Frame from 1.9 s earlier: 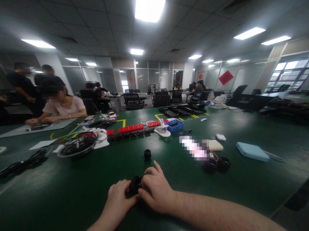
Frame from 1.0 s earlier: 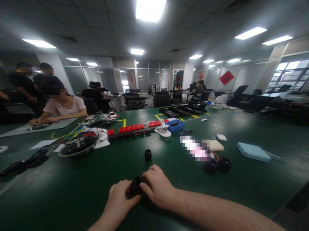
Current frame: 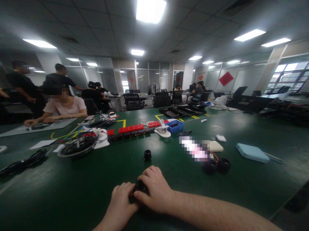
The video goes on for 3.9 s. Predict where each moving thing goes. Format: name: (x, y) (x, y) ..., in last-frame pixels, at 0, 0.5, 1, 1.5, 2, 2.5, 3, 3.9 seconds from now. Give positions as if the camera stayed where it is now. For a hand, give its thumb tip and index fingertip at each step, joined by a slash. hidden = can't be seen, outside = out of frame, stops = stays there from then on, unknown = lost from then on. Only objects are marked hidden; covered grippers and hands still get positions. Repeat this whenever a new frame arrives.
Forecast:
black plastic cable gland: (138, 189) (137, 192) (137, 196) hidden hidden hidden (135, 188) (135, 188)
left hand: (138, 197)/(139, 193) (137, 197)/(137, 198) (131, 202)/(137, 196) (136, 194)/(140, 194) (138, 194)/(140, 194) (136, 196)/(139, 192) stops
right hand: (135, 195)/(137, 183) (138, 195)/(135, 187) (134, 208)/(132, 194) (134, 218)/(126, 201) (135, 222)/(126, 205) (136, 222)/(127, 207) (137, 222)/(128, 209) (144, 197)/(139, 193)

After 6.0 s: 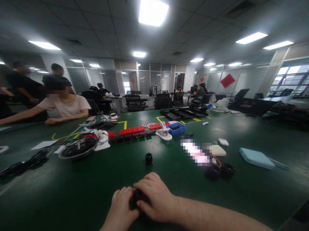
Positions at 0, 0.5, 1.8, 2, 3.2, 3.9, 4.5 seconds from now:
left hand: (136, 204)/(138, 199) (136, 206)/(137, 202) (134, 199)/(136, 200) (135, 200)/(135, 201) (140, 196)/(134, 199) (139, 200)/(135, 200) (138, 208)/(137, 204)
right hand: (141, 206)/(133, 189) (139, 205)/(134, 188) (135, 229)/(133, 216) (136, 223)/(136, 216) (143, 190)/(145, 189) (138, 198)/(140, 188) (134, 213)/(137, 196)

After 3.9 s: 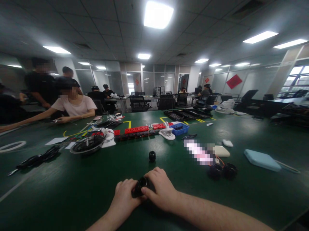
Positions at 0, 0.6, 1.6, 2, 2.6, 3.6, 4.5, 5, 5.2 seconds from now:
black plastic cable gland: (141, 186) (142, 193) (142, 196) (139, 189) (140, 188) (140, 186) (140, 186) (142, 188) (143, 189)
left hand: (143, 193)/(139, 193) (142, 200)/(141, 197) (144, 200)/(143, 195) (139, 195)/(140, 197) (139, 193)/(140, 195) (144, 192)/(139, 192) (143, 193)/(139, 193) (143, 197)/(141, 195) (142, 197)/(141, 196)
right hand: (143, 190)/(144, 181) (139, 203)/(141, 189) (137, 210)/(139, 194) (136, 224)/(142, 208) (138, 223)/(144, 207) (145, 192)/(151, 192) (142, 193)/(149, 183) (140, 194)/(145, 185) (139, 197)/(145, 185)

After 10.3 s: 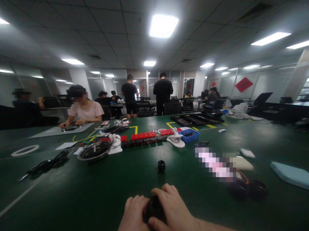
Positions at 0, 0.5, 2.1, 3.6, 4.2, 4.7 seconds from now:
left hand: (150, 219)/(151, 215) (150, 221)/(153, 213) (148, 218)/(151, 204) (151, 213)/(153, 209) (157, 214)/(151, 214) (157, 219)/(153, 216)
right hand: (152, 224)/(151, 194) (153, 223)/(151, 200) (149, 222)/(148, 203) (152, 229)/(159, 223) (157, 212)/(162, 210) (153, 216)/(158, 204)

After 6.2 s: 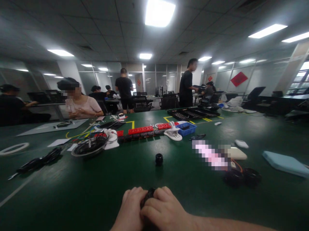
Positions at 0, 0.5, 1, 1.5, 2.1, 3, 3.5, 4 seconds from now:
black plastic cable gland: (148, 198) (148, 196) (148, 197) (149, 195) (147, 195) (150, 199) (150, 202) (149, 204)
left hand: (148, 203)/(151, 204) (146, 202)/(151, 201) (148, 206)/(149, 201) (147, 203)/(148, 201) (151, 204)/(147, 202) (152, 207)/(151, 203) (151, 209)/(151, 206) (152, 210)/(152, 199)
right hand: outside/(144, 214) (144, 219)/(143, 213) (150, 217)/(151, 213) (149, 210)/(157, 211) (157, 201)/(162, 202) (151, 206)/(156, 194) (146, 214)/(150, 197) (146, 209)/(147, 198)

